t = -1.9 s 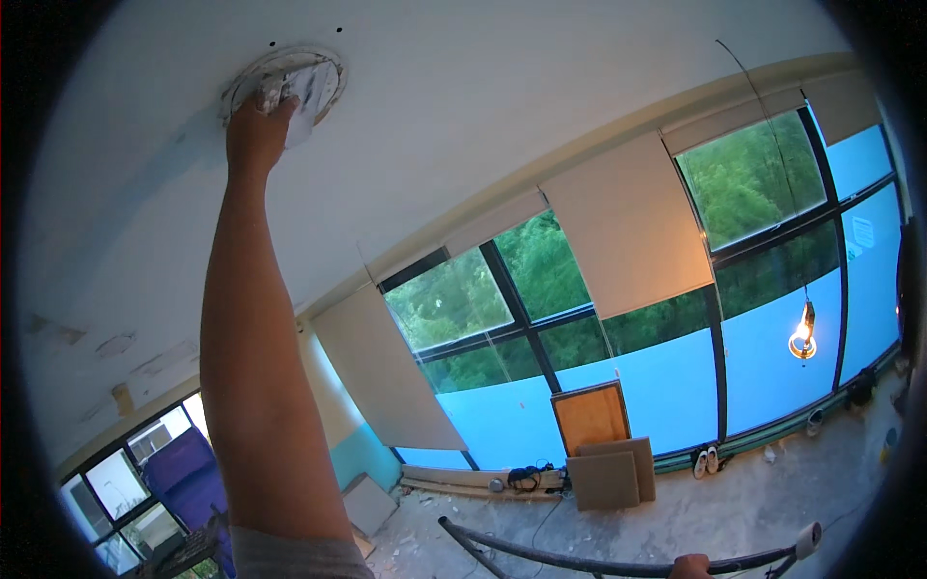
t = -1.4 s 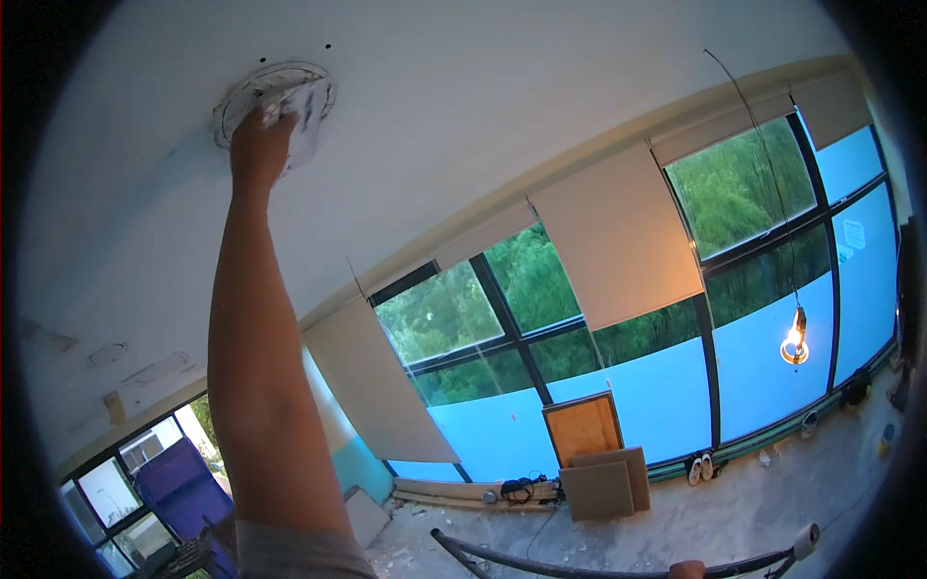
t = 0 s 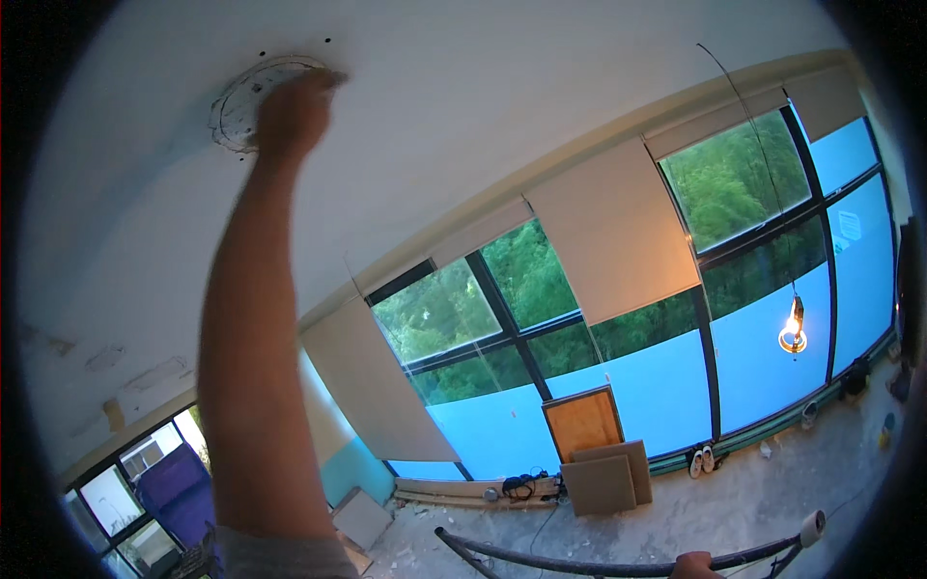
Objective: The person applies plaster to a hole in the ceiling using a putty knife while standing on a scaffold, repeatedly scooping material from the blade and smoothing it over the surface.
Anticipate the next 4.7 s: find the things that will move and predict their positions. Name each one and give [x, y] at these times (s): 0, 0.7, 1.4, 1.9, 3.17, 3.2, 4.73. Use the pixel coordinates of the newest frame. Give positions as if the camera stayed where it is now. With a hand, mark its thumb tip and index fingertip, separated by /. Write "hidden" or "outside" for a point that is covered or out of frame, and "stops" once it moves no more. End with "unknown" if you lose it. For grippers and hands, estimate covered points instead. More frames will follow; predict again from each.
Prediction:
wide metal putty knife: [322, 87] [502, 502] hidden outside outside outside [415, 559]
left hand: [313, 89]/[306, 83] [491, 501]/[485, 489] unknown
right hand: [676, 578]/[682, 572] outside/[685, 564] [675, 574]/[700, 549] [698, 556]/[710, 535] outside outside/[529, 569] [292, 339]/[283, 323]

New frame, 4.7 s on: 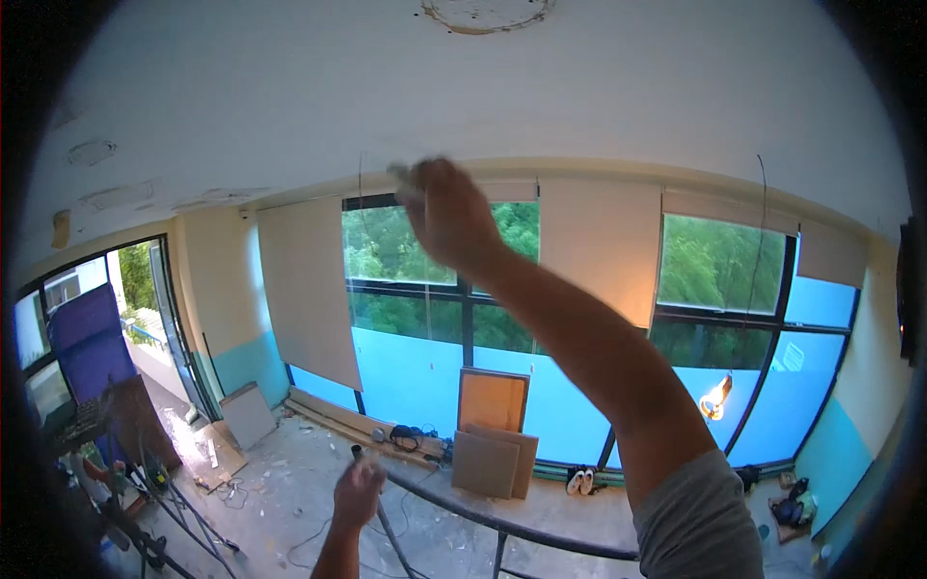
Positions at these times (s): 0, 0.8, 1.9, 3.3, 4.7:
wide metal putty knife: [371, 468] [502, 158] [471, 17] [450, 9] outside
left hand: [382, 479]/[373, 466] [490, 152]/[474, 144] [450, 3]/outside outside outside
right hand: [406, 195]/[402, 176] [599, 405]/[608, 351] [724, 538]/[749, 517] [731, 551]/[757, 531] [709, 550]/[728, 535]

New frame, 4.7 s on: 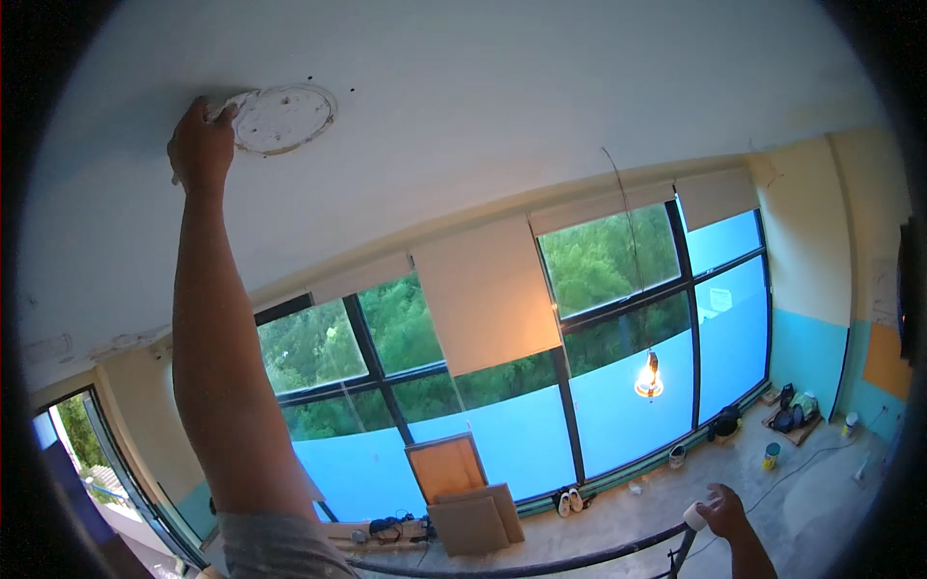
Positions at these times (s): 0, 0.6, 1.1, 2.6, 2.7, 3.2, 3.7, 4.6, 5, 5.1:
wide metal putty knife: [226, 109] [277, 227] hidden hidden hidden hidden hidden [306, 449] [236, 181] [240, 146]
left hand: [226, 107]/[204, 99] [286, 231]/[267, 237] outside outside outside outside outside [291, 440]/[279, 440] [222, 167]/[198, 171] [224, 128]/[199, 131]
right hand: [698, 511]/[711, 489] [600, 383]/[606, 360] [337, 121]/[335, 100] [306, 98]/[333, 75] [284, 97]/[315, 78] [362, 370]/[379, 361] outside [532, 561]/[531, 538] [589, 563]/[594, 544] [623, 555]/[631, 545]

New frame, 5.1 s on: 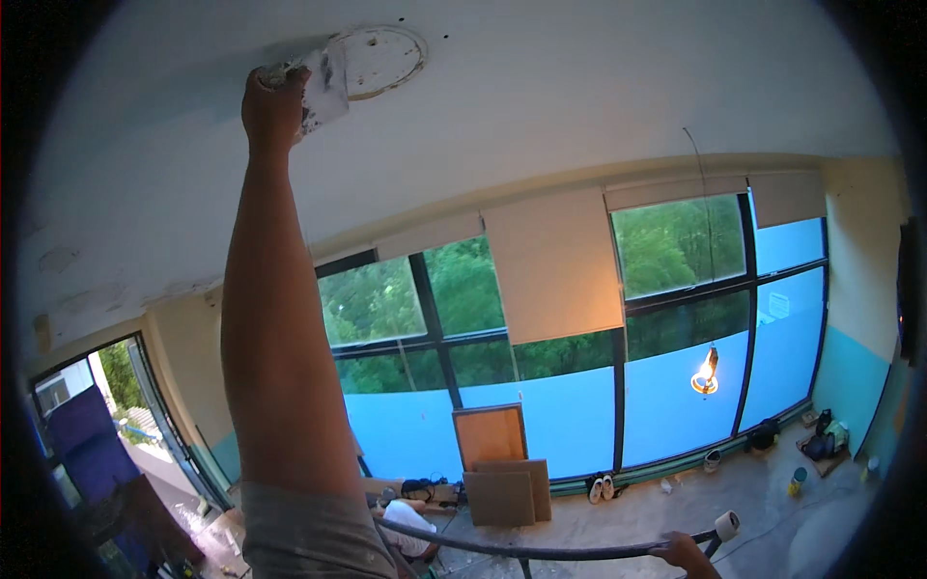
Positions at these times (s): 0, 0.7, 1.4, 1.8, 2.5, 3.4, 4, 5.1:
wide metal putty knife: [316, 90] [315, 64] [314, 58] [305, 38] [356, 88] [334, 95] hidden hidden
left hand: [298, 71]/[268, 75] [298, 53]/[265, 55] [305, 48]/[272, 48] [309, 34]/[281, 17] [328, 60]/[306, 69] [334, 106]/[299, 114] [459, 547]/[444, 544] outside
right hand: [650, 554]/[660, 545] outside/[708, 577] [698, 564]/[702, 565] [687, 562]/[696, 556] outside/[691, 578] [694, 433]/[705, 422] [363, 46]/[395, 35] [496, 64]/[512, 54]

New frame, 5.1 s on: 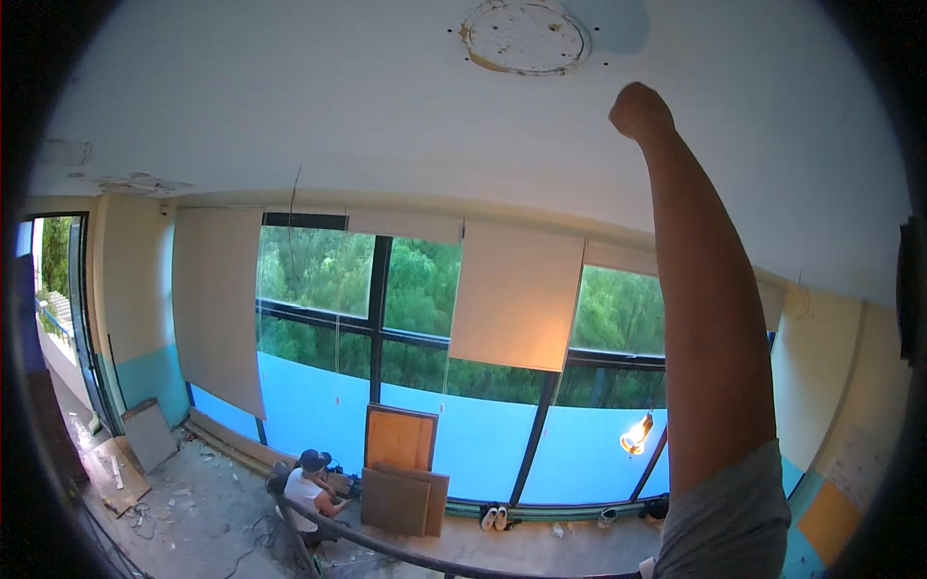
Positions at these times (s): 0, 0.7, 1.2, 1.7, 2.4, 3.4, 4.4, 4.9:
wide metal putty knife: hidden outside outside outside [525, 297] [643, 75] [496, 194] outside
left hand: outside outside outside outside outside [387, 531]/[375, 522] outside outside
right hand: [613, 110]/[626, 109] outside outside outside [534, 297]/[536, 288] [583, 51]/[585, 51] [504, 191]/[508, 179] outside

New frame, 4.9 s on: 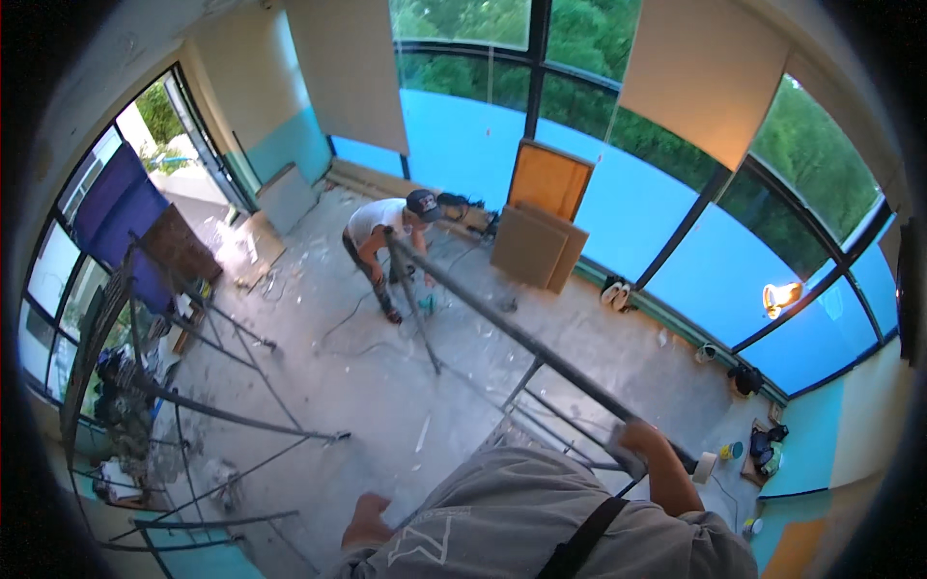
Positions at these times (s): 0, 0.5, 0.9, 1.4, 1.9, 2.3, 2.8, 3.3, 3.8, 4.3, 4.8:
wide metal putty knife: [623, 449] [593, 480] [572, 452] [600, 519] [547, 378] [564, 278] hidden hidden hidden hidden hidden
left hand: [392, 500]/[388, 493] [397, 481]/[390, 480] [411, 479]/[399, 481] [369, 517]/[369, 517] [545, 425]/[546, 387] [553, 288]/[548, 276] unknown
right hand: [614, 443]/[620, 437] [591, 468]/[598, 466] [571, 449]/[575, 441] [596, 509]/[599, 509] [546, 396]/[550, 394] [600, 397]/[613, 380] [604, 428]/[616, 421] stops

